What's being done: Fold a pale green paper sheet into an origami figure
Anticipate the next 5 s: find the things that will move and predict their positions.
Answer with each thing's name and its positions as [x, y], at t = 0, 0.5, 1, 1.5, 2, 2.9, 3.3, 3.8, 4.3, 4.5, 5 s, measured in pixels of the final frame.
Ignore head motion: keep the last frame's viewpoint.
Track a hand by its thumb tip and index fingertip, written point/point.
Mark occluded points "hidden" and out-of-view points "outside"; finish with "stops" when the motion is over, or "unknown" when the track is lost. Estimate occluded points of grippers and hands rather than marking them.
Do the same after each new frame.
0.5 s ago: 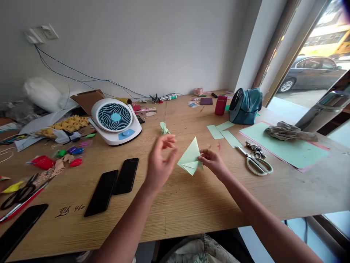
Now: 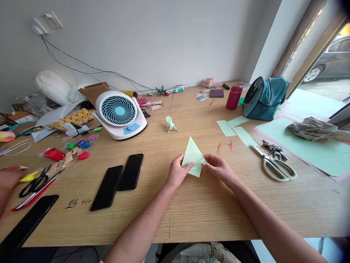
pale green folded origami paper: [193, 157] [194, 160] [193, 161] [200, 155] [198, 158] [192, 179] [194, 183] [196, 183] [202, 189] [207, 192] [211, 192]
left hand: [195, 163]/[191, 162] [200, 169]/[198, 167] [199, 168]/[198, 166] [198, 166]/[195, 170] [189, 158]/[188, 155] [194, 169]/[187, 159] [188, 162]/[188, 165] [196, 175]/[185, 152] [201, 176]/[202, 176] [203, 181]/[208, 180] [202, 189]/[208, 188]
right hand: [202, 162]/[201, 163] [203, 161]/[205, 170] [202, 160]/[204, 168] [208, 155]/[210, 161] [207, 157]/[208, 162] [203, 180]/[196, 182] [208, 184]/[202, 185] [206, 188]/[202, 184] [211, 191]/[205, 185] [215, 192]/[208, 186] [220, 188]/[210, 185]

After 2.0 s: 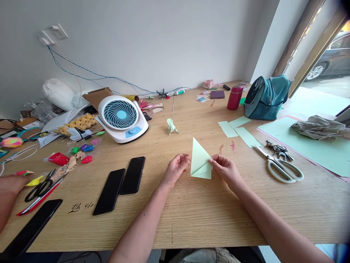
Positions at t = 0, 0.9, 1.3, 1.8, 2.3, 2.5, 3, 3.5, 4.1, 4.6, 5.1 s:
pale green folded origami paper: [200, 160] [194, 182] [197, 186] [199, 186] [205, 192] [210, 196] [214, 195] [216, 194] [215, 191] stops
left hand: [191, 160]/[190, 158] [196, 172]/[189, 162] [190, 164]/[191, 167] [198, 178]/[187, 154] [203, 179]/[205, 179] [205, 184]/[210, 183] [205, 193]/[211, 192] [206, 197]/[214, 196] stops
right hand: [209, 160]/[210, 164] [206, 183]/[198, 185] [211, 187]/[204, 188] [209, 191]/[205, 187] [214, 195]/[208, 188] [219, 196]/[211, 189] [223, 192]/[213, 188] [222, 193]/[213, 185] [223, 196]/[214, 195] [234, 212]/[218, 203] [235, 216]/[220, 206]

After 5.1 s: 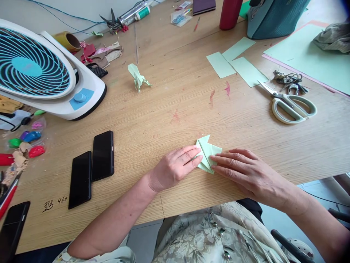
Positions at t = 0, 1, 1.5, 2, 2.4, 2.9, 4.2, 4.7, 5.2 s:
right hand: [228, 178]/[211, 171] [229, 180]/[211, 174] [229, 180]/[210, 173] [228, 180]/[209, 171] [221, 182]/[205, 171] [221, 181]/[204, 170] [223, 179]/[208, 163] [221, 181]/[204, 168] [221, 181]/[204, 169]

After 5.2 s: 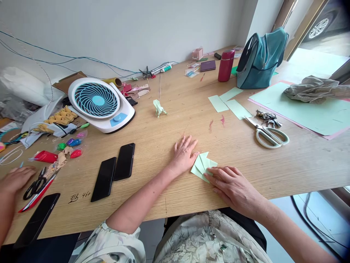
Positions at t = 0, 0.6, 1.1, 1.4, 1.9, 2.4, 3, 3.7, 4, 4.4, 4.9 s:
pale green folded origami paper: [203, 167] [203, 166] [203, 166] [204, 166] [204, 168] [205, 168] [202, 167] [203, 166] [203, 168] [204, 166] [210, 160]
left hand: [198, 152]/[197, 141] [200, 151]/[197, 138] [201, 150]/[197, 137] [203, 149]/[197, 137] [204, 150]/[203, 135] [202, 148]/[199, 134] [197, 143]/[192, 129] [198, 148]/[197, 151] [206, 155]/[201, 159] [204, 150]/[195, 155] [204, 151]/[196, 154]
right hand: [216, 188]/[202, 176] [215, 187]/[202, 176] [215, 187]/[202, 176] [215, 188]/[203, 174] [212, 177]/[200, 171] [217, 184]/[204, 181] [216, 190]/[206, 185] [215, 191]/[202, 181] [214, 195]/[201, 184] [215, 167]/[213, 158] [210, 165]/[214, 173]

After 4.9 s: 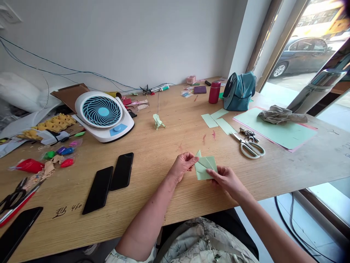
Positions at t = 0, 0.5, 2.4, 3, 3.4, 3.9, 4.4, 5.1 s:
pale green folded origami paper: [205, 167] [208, 160] [207, 159] [208, 158] [209, 160] [207, 159] [204, 159] [205, 163]
left hand: [201, 158]/[193, 162] [205, 163]/[200, 165] [208, 165]/[202, 167] [209, 167]/[204, 169] [208, 168]/[203, 169] [208, 167]/[203, 168] [204, 168]/[200, 167] [201, 160]/[196, 162]
right hand: [206, 170]/[209, 179] [213, 160]/[211, 165] [204, 167]/[211, 173] [205, 168]/[211, 172] [205, 169]/[210, 173] [205, 167]/[214, 172] [206, 168]/[207, 170] [210, 163]/[215, 168]

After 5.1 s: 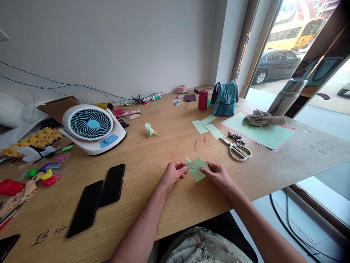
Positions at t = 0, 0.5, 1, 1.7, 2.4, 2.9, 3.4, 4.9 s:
pale green folded origami paper: [197, 169] [201, 181] [200, 185] [192, 176] [190, 168] [192, 177] stops
left hand: [192, 166]/[189, 168] [196, 173]/[190, 177] [198, 175]/[190, 179] [188, 169]/[182, 173] [187, 161]/[183, 166] [186, 175]/[185, 169] [191, 186]/[192, 188] [192, 185]/[190, 187]
right hand: [201, 168]/[207, 173] [196, 171]/[199, 175] [195, 174]/[199, 178] [203, 166]/[211, 174] [194, 177]/[191, 174] [198, 185]/[194, 186] [199, 185]/[198, 187] [204, 183]/[207, 187]

